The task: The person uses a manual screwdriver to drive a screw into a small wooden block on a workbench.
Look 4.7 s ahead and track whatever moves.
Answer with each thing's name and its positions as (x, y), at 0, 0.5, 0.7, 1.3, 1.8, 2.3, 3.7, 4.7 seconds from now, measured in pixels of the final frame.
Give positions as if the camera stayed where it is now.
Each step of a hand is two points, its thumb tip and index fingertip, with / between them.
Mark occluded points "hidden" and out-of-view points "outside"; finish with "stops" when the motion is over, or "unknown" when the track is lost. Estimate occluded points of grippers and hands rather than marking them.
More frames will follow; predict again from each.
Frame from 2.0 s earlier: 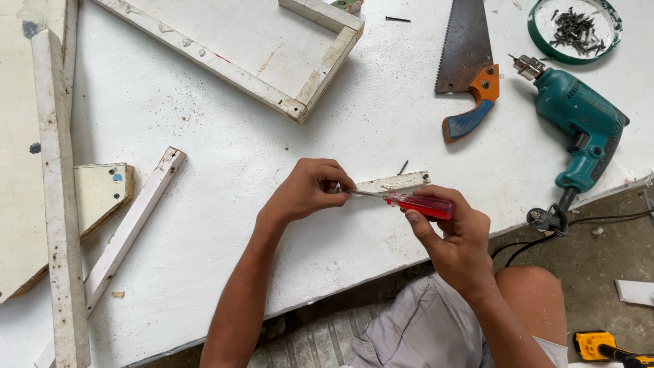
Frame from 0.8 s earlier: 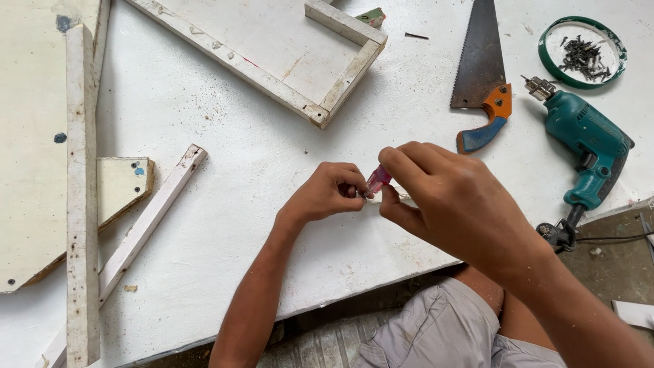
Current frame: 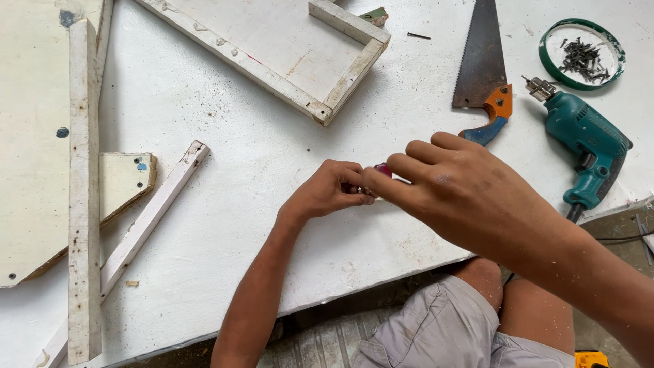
red-handled screwdriver: (383, 172) (374, 181) (385, 179) (375, 183) (381, 184) (380, 175) (381, 181) (385, 174)
small white wooden block: (378, 196) (388, 195) (388, 196) (392, 195) (392, 197) (391, 199) (397, 206) (401, 209)
right hand: (407, 177)/(376, 175) (409, 180)/(387, 177) (375, 173)/(417, 178) (401, 176)/(402, 180) (377, 173)/(422, 177) (392, 175)/(407, 174) (404, 175)/(402, 175) (384, 170)/(414, 167)

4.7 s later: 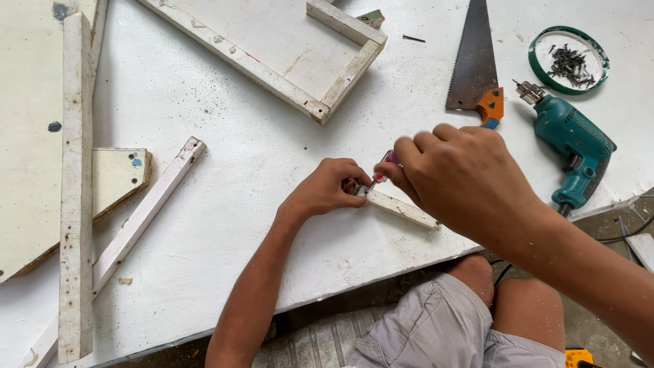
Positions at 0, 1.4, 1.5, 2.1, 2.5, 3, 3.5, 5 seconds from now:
red-handled screwdriver: (383, 171) (384, 181) (386, 180) (381, 180) (415, 187) (386, 181) (387, 181) (411, 175)
small white wooden block: (396, 206) (401, 211) (402, 210) (401, 205) (407, 205) (402, 195) (393, 191) (395, 179)
left hand: (366, 201)/(371, 192) (368, 208)/(371, 197) (367, 209)/(373, 196) (372, 208)/(370, 197) (384, 201)/(378, 188) (381, 201)/(377, 186) (384, 201)/(376, 187) (381, 193)/(375, 175)
right hand: (382, 167)/(411, 163) (424, 170)/(400, 168) (427, 167)/(411, 171) (391, 172)/(404, 171) (448, 182)/(459, 179) (425, 172)/(422, 171) (419, 165)/(427, 173) (430, 187)/(420, 173)

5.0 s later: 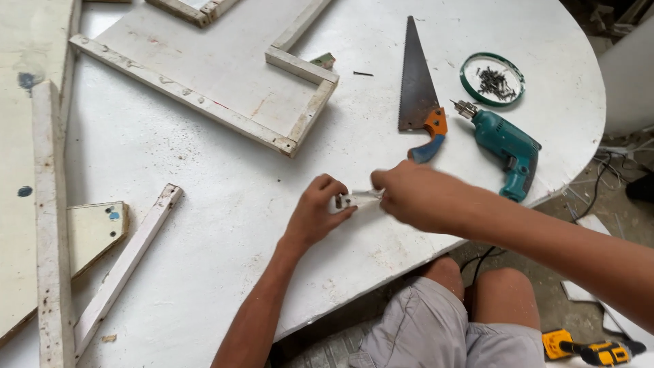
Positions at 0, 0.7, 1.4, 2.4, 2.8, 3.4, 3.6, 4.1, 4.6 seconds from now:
red-handled screwdriver: (374, 193) (446, 205) (441, 196) (425, 212) (466, 240) (441, 232) (440, 198) (429, 190) (484, 203)
small white wooden block: (363, 198) (371, 192) (378, 192) (344, 214) (351, 213) stops
black screw: (390, 199) (390, 199) (390, 199) (390, 199) (390, 199) (390, 199) (390, 199) (406, 167) (453, 145)
left hand: (352, 212)/(345, 196) (345, 201)/(344, 186) (355, 203)/(356, 188) (332, 181)/(332, 175) (343, 187)/(339, 175) stops
right hand: (391, 202)/(382, 191) (449, 215)/(442, 203) (446, 199)/(443, 205) (434, 225)/(421, 210) (464, 245)/(461, 242) (444, 236)/(440, 232) (440, 210)/(435, 203) (433, 205)/(427, 194) (486, 209)/(485, 203)

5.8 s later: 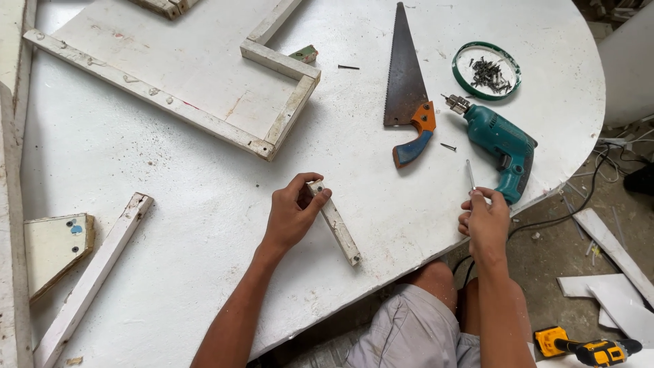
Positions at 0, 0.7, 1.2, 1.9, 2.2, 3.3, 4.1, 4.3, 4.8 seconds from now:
red-handled screwdriver: (473, 187) (468, 162) (460, 174) (456, 177) (457, 178) (459, 180) (456, 177) stops
black screw: (449, 147) (449, 138) (439, 143) (435, 140) (436, 140) stops
right hand: (476, 192)/(472, 188) (472, 164)/(470, 161) (465, 176)/(461, 170) (463, 174)/(453, 168) (464, 176)/(453, 170) (466, 179)/(456, 173) (462, 176)/(452, 172) stops

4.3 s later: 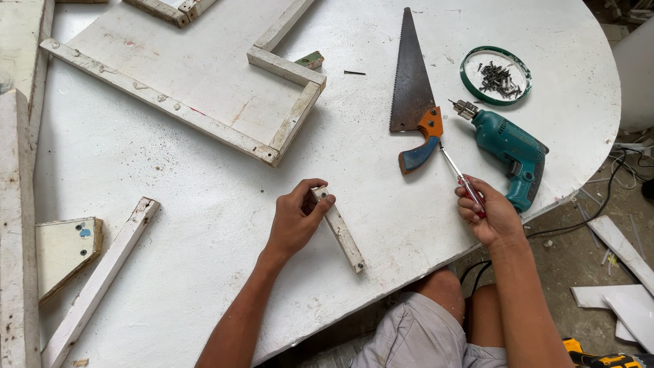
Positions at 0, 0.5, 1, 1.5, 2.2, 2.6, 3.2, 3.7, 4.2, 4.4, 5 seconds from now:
red-handled screwdriver: (463, 182) (465, 178) (505, 178) (430, 167) (404, 264) (406, 295) (404, 281) (403, 255) (406, 260) (406, 259) (405, 248)
small white wooden block: (340, 230) (341, 230) (338, 230) (338, 229) (338, 229) (335, 227) (330, 232) (350, 215) stops
black screw: (440, 144) (442, 142) (417, 147) (386, 154) stops
left hand: (330, 196)/(325, 187) (330, 196)/(325, 187) (331, 199)/(327, 190) (329, 197)/(323, 188) (329, 198)/(325, 187) (327, 196)/(320, 186) (324, 197)/(312, 195) (348, 156)/(338, 177) stops
right hand: (469, 180)/(459, 176) (471, 178)/(461, 174) (519, 178)/(506, 176) (433, 174)/(429, 165) (409, 275)/(401, 259) (411, 308)/(403, 287) (425, 293)/(400, 285) (433, 271)/(410, 259) (434, 279)/(413, 262) (434, 277)/(414, 261) (451, 257)/(411, 250)

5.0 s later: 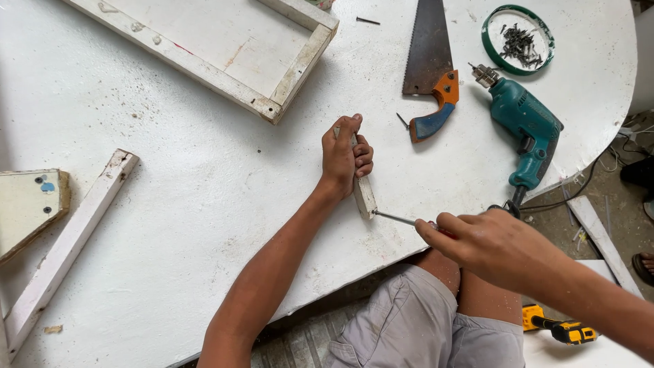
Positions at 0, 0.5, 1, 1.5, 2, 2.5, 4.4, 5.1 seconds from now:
red-handled screwdriver: (415, 223) (420, 227) (421, 222) (431, 228) (415, 225) (420, 228) (424, 221) (426, 220)
small white wooden block: (361, 182) (359, 183) (356, 182) (356, 184) (350, 175) (351, 183) (353, 173) (351, 171)
left hand: (360, 117)/(349, 137) (358, 121)/(352, 140) (344, 122)/(339, 141) (349, 127)/(349, 142) (337, 124)/(342, 138) (335, 124)/(334, 143) (342, 129)/(338, 139) (340, 130)/(334, 139)
right hand: (463, 236)/(422, 226) (427, 229)/(413, 230) (449, 225)/(424, 225) (429, 220)/(426, 227) (428, 229)/(425, 239) (450, 252)/(426, 228) (424, 215)/(434, 223) (426, 219)/(434, 227)

